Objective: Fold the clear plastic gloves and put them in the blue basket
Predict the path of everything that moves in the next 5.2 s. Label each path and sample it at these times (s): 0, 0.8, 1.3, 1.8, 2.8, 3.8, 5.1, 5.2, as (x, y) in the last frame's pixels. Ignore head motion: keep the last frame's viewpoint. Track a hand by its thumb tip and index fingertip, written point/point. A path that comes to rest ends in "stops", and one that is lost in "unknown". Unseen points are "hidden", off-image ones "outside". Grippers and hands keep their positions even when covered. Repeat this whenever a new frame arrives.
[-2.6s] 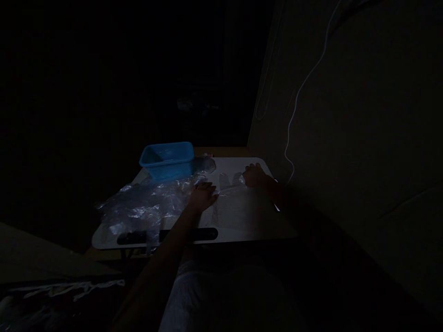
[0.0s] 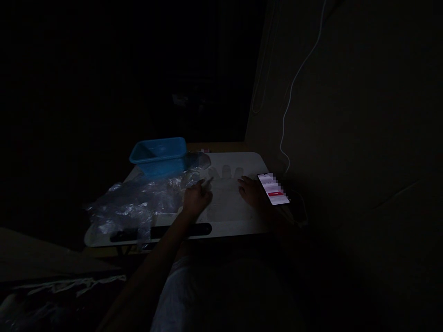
left hand: (209, 192)/(204, 180) (217, 197)/(218, 190) (214, 193)/(217, 184) (214, 192)/(215, 185) (214, 194)/(214, 187) (214, 194)/(214, 187) (217, 230)/(221, 214) (217, 230)/(221, 214)
right hand: (240, 187)/(237, 181) (240, 188)/(237, 181) (240, 188)/(236, 181) (251, 178)/(246, 171) (243, 175)/(241, 169) (242, 190)/(234, 178) (256, 204)/(248, 192) (256, 202)/(249, 191)

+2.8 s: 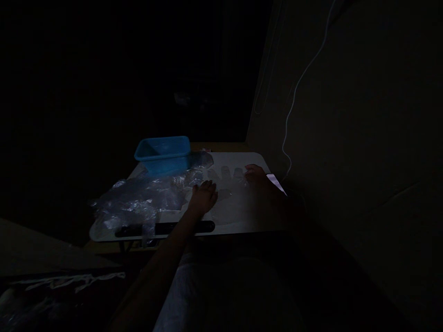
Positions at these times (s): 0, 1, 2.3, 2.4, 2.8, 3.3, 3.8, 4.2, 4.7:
left hand: (216, 193)/(217, 186) (217, 192)/(217, 185) (220, 228)/(224, 212) (220, 227)/(223, 212) (212, 199)/(216, 190) (212, 192)/(213, 185) (212, 193)/(214, 187) (213, 193)/(214, 187) (215, 197)/(216, 188)
right hand: (245, 174)/(243, 168) (244, 189)/(236, 177) (258, 203)/(250, 192) (258, 201)/(251, 190) (248, 179)/(246, 173) unknown

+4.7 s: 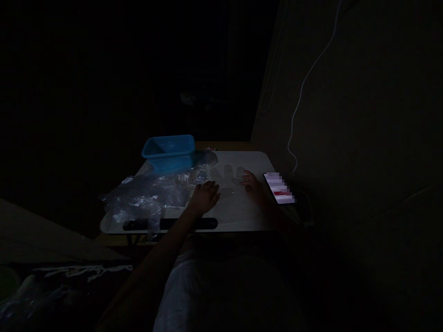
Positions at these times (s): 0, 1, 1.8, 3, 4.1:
clear plastic glove: (231, 193) (232, 193) (232, 195) (231, 199) (235, 203)
left hand: (218, 194)/(219, 187) (220, 195)/(221, 186) (221, 198)/(222, 189) (216, 231)/(223, 223) (226, 225)/(226, 225)
right hand: (246, 186)/(243, 171) (245, 184)/(243, 171) (245, 188)/(240, 176) (249, 233)/(242, 224) (258, 214)/(254, 217)

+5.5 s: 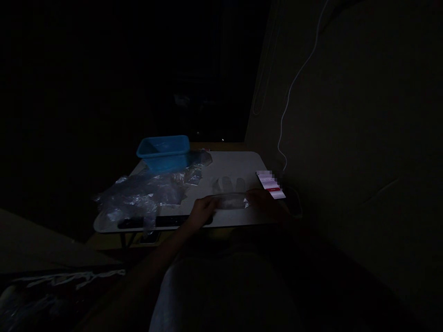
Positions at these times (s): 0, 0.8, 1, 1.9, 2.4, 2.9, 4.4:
left hand: (217, 199)/(220, 204) (224, 205)/(230, 206) (225, 207)/(230, 208) (230, 212)/(231, 214) (232, 220)/(228, 221) (232, 217)/(229, 218) (233, 215)/(227, 217)
right hand: (248, 195)/(245, 195) (255, 191)/(252, 189) (254, 189)/(250, 188) (247, 189)/(242, 181) (241, 193)/(237, 184) (245, 186)/(243, 183) (239, 195)/(236, 196)

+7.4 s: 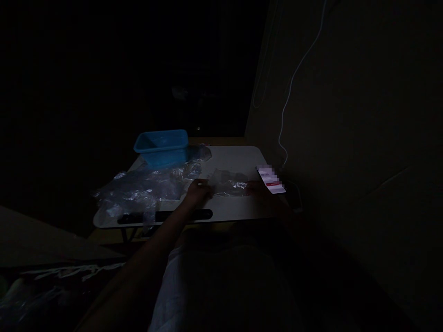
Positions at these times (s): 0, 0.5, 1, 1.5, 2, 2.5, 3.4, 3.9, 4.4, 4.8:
left hand: (212, 188)/(206, 181) (210, 182)/(205, 176) (212, 186)/(207, 178) (218, 199)/(214, 182) (213, 193)/(211, 188) (213, 187)/(207, 183) (217, 202)/(211, 203) (212, 201)/(209, 204) (213, 200)/(212, 203) (213, 205)/(210, 207)

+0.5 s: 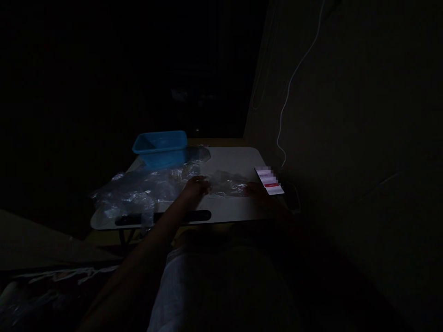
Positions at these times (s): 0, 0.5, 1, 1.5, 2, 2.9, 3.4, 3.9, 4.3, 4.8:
left hand: (209, 183)/(204, 177) (211, 187)/(206, 179) (217, 200)/(213, 183) (212, 194)/(210, 189) (212, 188)/(206, 184) (216, 203)/(210, 204) (211, 202)/(208, 205) (212, 201)/(211, 204) (212, 206)/(209, 208) (205, 194)/(203, 196)
right hand: (244, 189)/(245, 193) (245, 190)/(242, 193) (245, 192)/(243, 193) (246, 193)/(244, 194) (244, 192)/(241, 192) (244, 188)/(243, 184) unknown

